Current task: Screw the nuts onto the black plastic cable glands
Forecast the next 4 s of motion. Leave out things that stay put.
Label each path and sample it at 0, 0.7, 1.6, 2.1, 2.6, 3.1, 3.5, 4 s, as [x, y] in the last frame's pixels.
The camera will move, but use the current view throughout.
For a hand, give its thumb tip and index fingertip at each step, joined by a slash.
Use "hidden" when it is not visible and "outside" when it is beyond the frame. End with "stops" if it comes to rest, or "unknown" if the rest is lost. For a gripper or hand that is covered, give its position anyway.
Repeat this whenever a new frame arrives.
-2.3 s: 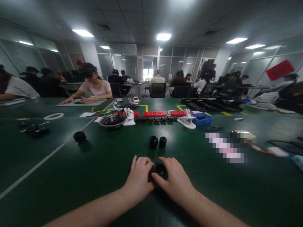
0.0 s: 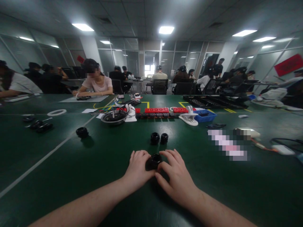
black plastic cable gland with nut: [156, 161] [158, 164] [158, 167] [156, 171] [155, 165] [157, 162] [157, 162] [159, 164]
left hand: [155, 169]/[152, 162] [156, 171]/[154, 164] [157, 173]/[157, 165] [156, 174]/[158, 167] [155, 172]/[155, 163] [157, 170]/[153, 162] [157, 171]/[153, 162] [157, 173]/[155, 164]
right hand: [159, 174]/[159, 173] [158, 165]/[161, 162] [159, 168]/[156, 161] [152, 178]/[153, 170] [152, 183]/[155, 179] [158, 175]/[160, 175] [159, 171]/[163, 169] [155, 170]/[160, 161]

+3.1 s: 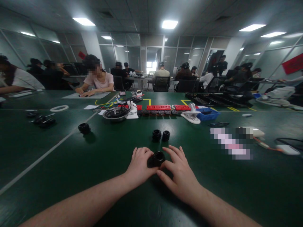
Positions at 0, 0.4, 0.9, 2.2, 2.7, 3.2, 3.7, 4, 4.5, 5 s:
black plastic cable gland with nut: [159, 159] [158, 159] [160, 161] [159, 167] [157, 164] [159, 159] stops
right hand: [160, 172]/[162, 171] [161, 167]/[165, 165] [157, 166]/[162, 158] [159, 172]/[155, 162] [158, 176]/[155, 171] [160, 174]/[158, 171] [162, 169]/[163, 168] [162, 167]/[164, 167] [162, 162]/[166, 163] [160, 162]/[164, 161]

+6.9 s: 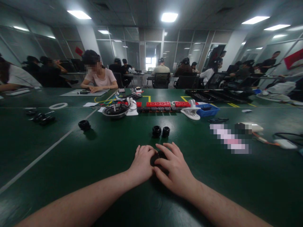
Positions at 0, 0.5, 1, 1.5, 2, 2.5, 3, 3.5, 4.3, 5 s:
right hand: [157, 168]/[155, 166] [161, 166]/[158, 166] [160, 162]/[166, 165] [159, 157]/[166, 157] [156, 162]/[161, 151] [159, 160]/[160, 152] [154, 167]/[154, 156] [155, 169]/[155, 164] [161, 166]/[161, 165] [160, 157]/[164, 154]

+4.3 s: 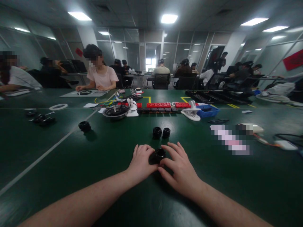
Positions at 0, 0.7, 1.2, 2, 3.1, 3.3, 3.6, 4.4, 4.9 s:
black plastic cable gland with nut: [160, 155] [161, 155] [162, 158] [159, 162] [159, 157] [159, 156] [160, 156] [161, 156] [162, 158]
right hand: [161, 168]/[161, 167] [161, 159]/[165, 156] [158, 161]/[162, 154] [155, 168]/[155, 156] [158, 169]/[158, 170] [159, 169]/[159, 169] [160, 167]/[163, 167] [159, 161]/[165, 155] [159, 161]/[162, 154]

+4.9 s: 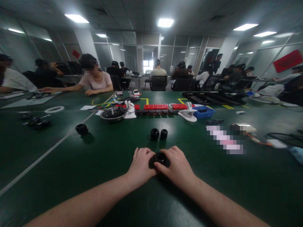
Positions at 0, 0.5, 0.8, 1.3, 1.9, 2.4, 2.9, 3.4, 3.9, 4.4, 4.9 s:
black plastic cable gland with nut: [160, 159] [158, 162] [155, 164] [156, 159] [158, 157] [157, 157] [158, 157] [160, 159] [159, 161] [155, 164] [156, 159]
left hand: [158, 168]/[157, 159] [155, 167]/[157, 159] [157, 166]/[157, 161] [154, 165]/[156, 159] [156, 165]/[153, 157] [158, 165]/[153, 156] [158, 166]/[154, 158] [159, 170]/[157, 161] [158, 168]/[157, 159] [157, 167]/[157, 161] [152, 165]/[155, 159]
right hand: [157, 163]/[159, 155] [155, 166]/[155, 156] [152, 172]/[152, 163] [154, 171]/[154, 170] [159, 167]/[160, 167] [161, 162]/[164, 162] [160, 161]/[160, 155] [155, 163]/[159, 156] [159, 162]/[156, 155] [153, 172]/[153, 165] [157, 170]/[154, 168]

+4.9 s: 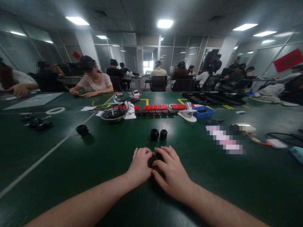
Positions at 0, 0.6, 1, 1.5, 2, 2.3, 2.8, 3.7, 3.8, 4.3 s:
left hand: [152, 165]/[155, 160] [155, 164]/[153, 157] [157, 164]/[153, 157] [158, 165]/[154, 158] [157, 166]/[155, 159] [157, 167]/[155, 160] [158, 167]/[156, 159] [155, 168]/[158, 160] [155, 167]/[158, 160] [158, 166]/[156, 161]
right hand: [156, 171]/[153, 168] [160, 167]/[159, 166] [160, 162]/[163, 164] [160, 159]/[163, 160] [155, 161]/[160, 156] [154, 163]/[159, 154] [157, 161]/[158, 153] [153, 169]/[154, 159] [153, 170]/[153, 159] [152, 172]/[153, 167]

